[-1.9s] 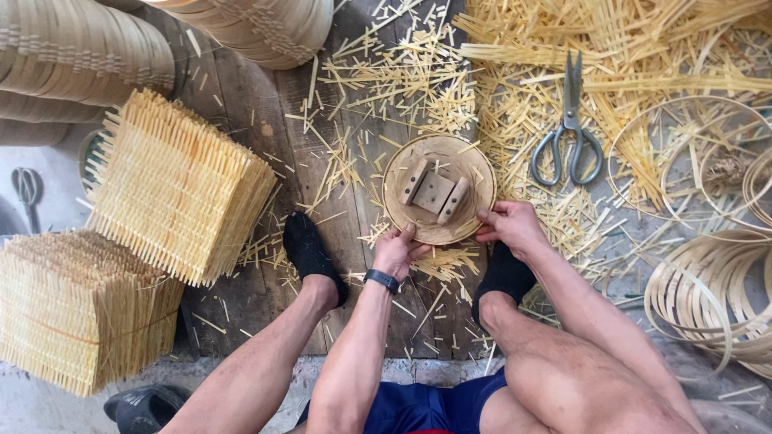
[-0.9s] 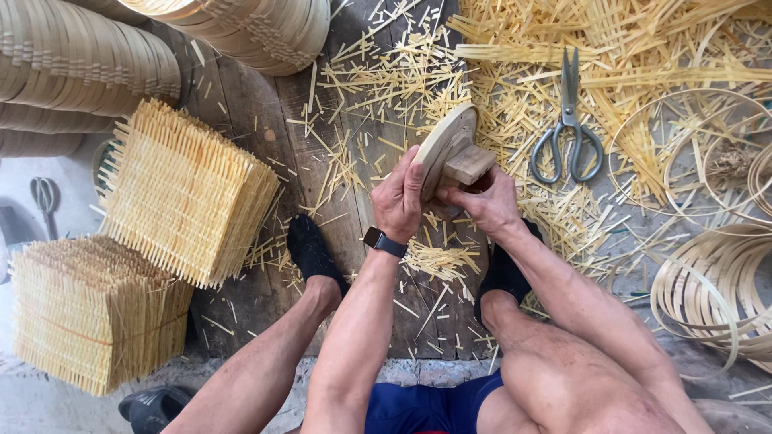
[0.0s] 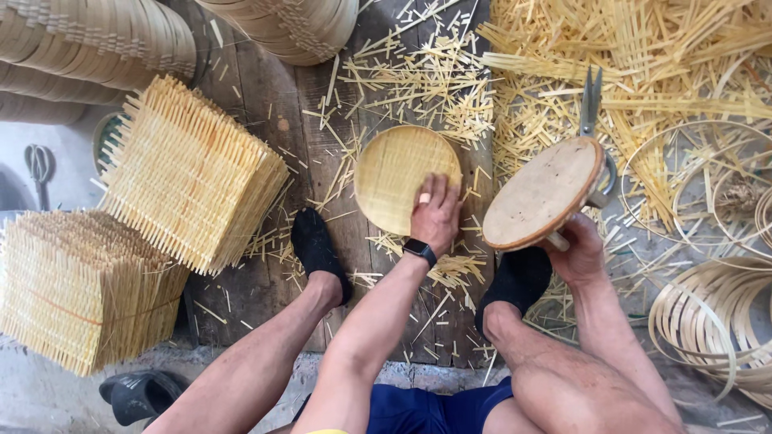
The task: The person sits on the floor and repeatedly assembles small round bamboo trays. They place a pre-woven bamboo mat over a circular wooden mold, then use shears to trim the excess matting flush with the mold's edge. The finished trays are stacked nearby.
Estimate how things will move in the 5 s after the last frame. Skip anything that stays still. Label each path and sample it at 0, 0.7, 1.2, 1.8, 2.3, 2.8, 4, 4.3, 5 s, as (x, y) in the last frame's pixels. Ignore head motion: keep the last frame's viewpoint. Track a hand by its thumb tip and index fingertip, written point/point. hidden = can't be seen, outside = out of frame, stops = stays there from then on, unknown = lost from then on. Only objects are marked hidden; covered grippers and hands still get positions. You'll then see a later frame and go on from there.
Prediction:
round wooden mold: (545, 194) (458, 201) (455, 203) (436, 173) (445, 167) hidden hidden hidden hidden
round woven bamboo tray: (408, 178) outside outside hidden hidden hidden outside stops
woven bamboo mat: (181, 174) (181, 174) (181, 174) (182, 163) (185, 156) (445, 172) stops
thin bamboo hoop: hidden hidden hidden hidden hidden hidden (642, 141) (514, 184) (438, 197)
left hand: (457, 204)/(450, 180) outside outside (249, 203)/(196, 165) (217, 183)/(226, 181) (443, 224)/(430, 197) (498, 235)/(493, 194) (387, 175)/(413, 177) (345, 160)/(353, 186)
right hand: (574, 219)/(546, 208) (535, 208)/(490, 219) (490, 217)/(493, 209) (464, 213)/(453, 218) (509, 202)/(500, 208) (494, 191)/(498, 180) (670, 193)/(654, 189) (603, 123)/(639, 96) (530, 143)/(517, 171)

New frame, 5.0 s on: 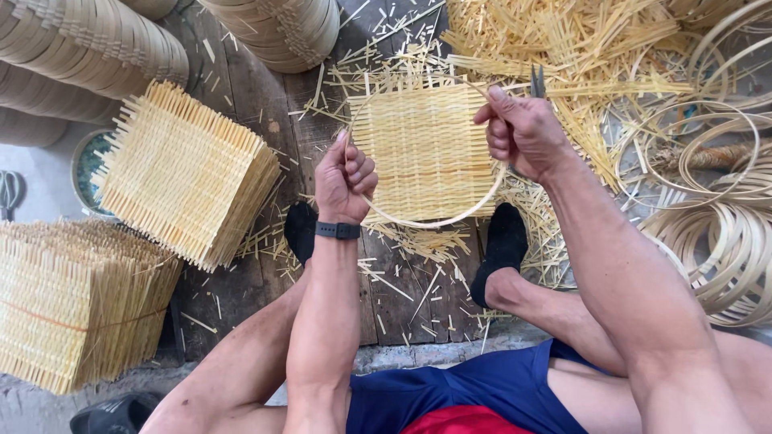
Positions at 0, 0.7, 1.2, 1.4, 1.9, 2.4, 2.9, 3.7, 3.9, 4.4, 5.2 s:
woven bamboo mat: (422, 151) (422, 151) (422, 151) (422, 151) (422, 151) (427, 134) (432, 134) (427, 145) (425, 146) (421, 151) (417, 156)
left hand: (336, 135)/(346, 156) (365, 167)/(359, 159) (367, 165)/(360, 162) (367, 165)/(359, 163) (368, 163)/(361, 160) (421, 103)/(417, 91) (416, 96)/(415, 100) (418, 95)/(413, 99) (416, 96)/(411, 104) (415, 99)/(404, 109) (369, 132)/(367, 141)
right hand: (495, 94)/(487, 120) (468, 149)/(470, 139) (471, 150)/(473, 143) (473, 151)/(476, 143) (475, 148)/(479, 144) (399, 207)/(402, 156) (401, 204)/(404, 161) (436, 100)/(433, 93) (437, 101)/(434, 103) (449, 96)/(451, 126) (371, 110)/(391, 115)

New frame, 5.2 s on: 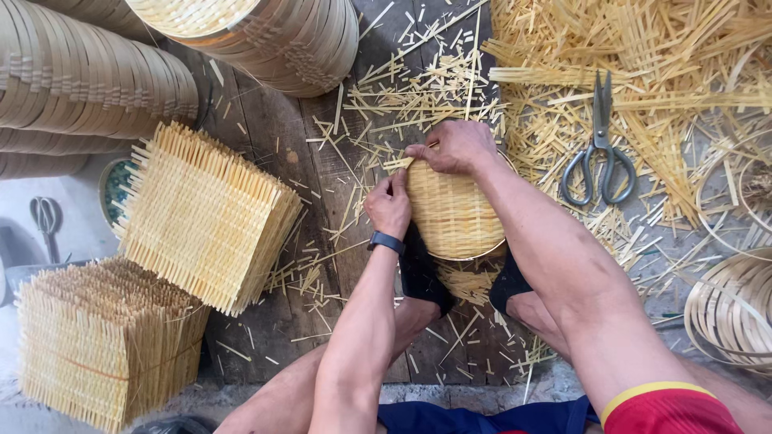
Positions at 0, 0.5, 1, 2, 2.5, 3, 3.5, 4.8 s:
woven bamboo mat: (456, 205) (467, 200) (488, 183) (465, 211) (459, 217) (471, 216) (469, 224) (460, 225)
thin bamboo hoop: (456, 205) (467, 201) (489, 186) (459, 217) (456, 222) (470, 216) (472, 220) (464, 226)
large metal shears: (600, 143) (600, 143) (600, 143) (604, 215) (538, 227) (541, 202) (547, 195) (540, 195)
left hand: (402, 170)/(401, 175) (410, 173)/(394, 168) (453, 211)/(459, 201) (481, 238)/(451, 180) (468, 249)/(462, 186) (491, 241)/(455, 184) (478, 256)/(475, 191) (481, 252)/(481, 219)
right hand: (404, 155)/(427, 151) (469, 119)/(489, 146) (652, 219)/(657, 210) (579, 226)/(579, 237) (517, 241)/(531, 256) (555, 213)/(573, 203) (564, 201)/(578, 197) (556, 204)/(573, 196)

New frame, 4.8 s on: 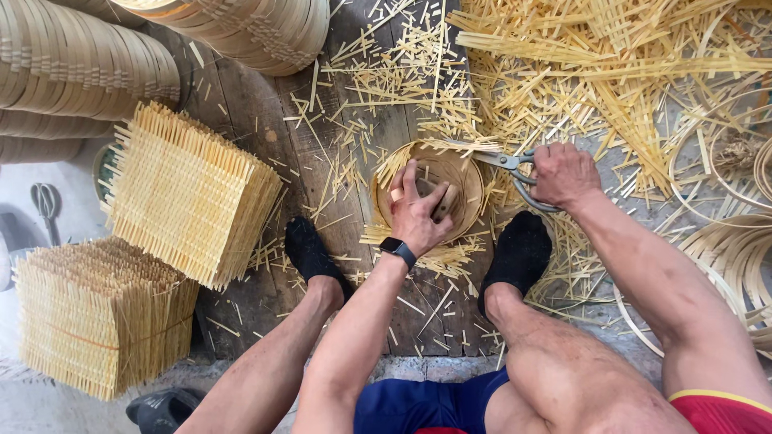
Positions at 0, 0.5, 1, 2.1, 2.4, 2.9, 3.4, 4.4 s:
large metal shears: (509, 163) (499, 158) (496, 169) (494, 196) (520, 190) (518, 177) (514, 168) (504, 159)
left hand: (448, 219)/(447, 185) (444, 225)/(454, 200) (447, 222)/(452, 202) (433, 232)/(435, 168) (459, 225)/(418, 166) (468, 216)/(426, 163) (467, 225)/(440, 163) (472, 201)/(437, 160)
right hand: (527, 173)/(545, 165) (520, 172)/(540, 153) (507, 188)/(522, 170) (482, 212)/(501, 227) (524, 213)/(555, 190) (532, 193)/(551, 177) (527, 181)/(547, 164) (527, 172)/(544, 160)

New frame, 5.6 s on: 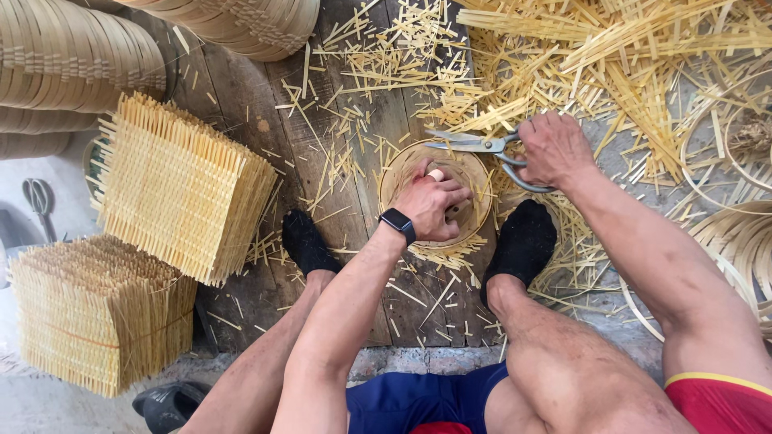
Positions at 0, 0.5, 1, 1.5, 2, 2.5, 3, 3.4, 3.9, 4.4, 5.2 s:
round wooden mold: (435, 193) (442, 190) (451, 192) (442, 196) (439, 183) (438, 171) (461, 168) (468, 156) (451, 186) (472, 204) (399, 191)
woven bamboo mat: (435, 193) (439, 194) (446, 196) (440, 197) (438, 186) (437, 168) (447, 153) (453, 135) (341, 153) (380, 168) (429, 138)
thin bamboo hoop: (435, 193) (439, 194) (446, 195) (440, 197) (438, 186) (437, 168) (450, 154) (455, 137) (341, 153) (380, 168) (429, 138)
large metal shears: (495, 146) (581, 112) (574, 109) stops
left hand: (450, 226)/(468, 197) (435, 143)/(423, 130) (454, 145)/(449, 139) (395, 179)/(389, 177) (387, 187)/(390, 183) (408, 200)/(411, 202) (428, 178)/(423, 153) (421, 150)/(424, 135) (262, 133)/(290, 137) (311, 131)/(325, 135) (419, 212)/(438, 189)
right hand: (515, 158)/(534, 140) (564, 154)/(589, 133) (486, 179)/(493, 178) (488, 193)/(494, 187) (491, 192)/(484, 189) (478, 194)/(476, 194) (451, 192)/(491, 154) (460, 186)/(485, 155) (470, 203)/(461, 177) (509, 197)/(513, 183) (507, 198)/(507, 193)

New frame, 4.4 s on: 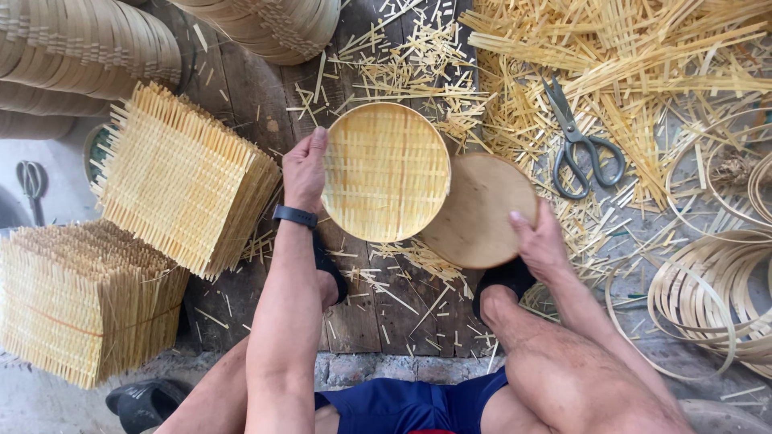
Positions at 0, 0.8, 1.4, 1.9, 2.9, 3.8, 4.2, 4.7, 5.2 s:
round wooden mold: (480, 211) (407, 194) (407, 194) (407, 194) (407, 194) hidden hidden hidden hidden
woven bamboo mat: (385, 172) (433, 147) outside outside hidden hidden hidden hidden (110, 5)
thin bamboo hoop: (385, 172) (433, 147) outside outside hidden hidden hidden hidden (110, 5)
woven bamboo mat: (174, 180) (174, 180) (174, 180) (174, 180) (267, 166) (419, 178) (427, 176) stops
thin bamboo hoop: hidden hidden hidden hidden hidden hidden outside outside (475, 150)
left hand: (321, 131)/(333, 136) (421, 219)/(442, 197) outside outside (291, 194)/(293, 192) (365, 201)/(359, 196) (352, 184)/(327, 170) (336, 157)/(320, 145) (328, 169)/(368, 186)
right hand: (510, 210)/(513, 197) (507, 212)/(507, 207) (505, 210)/(505, 205) (505, 207)/(506, 204) (502, 190)/(498, 191) (474, 195)/(484, 186) (639, 191)/(650, 181) (729, 205)/(743, 203) (589, 174)/(569, 175)

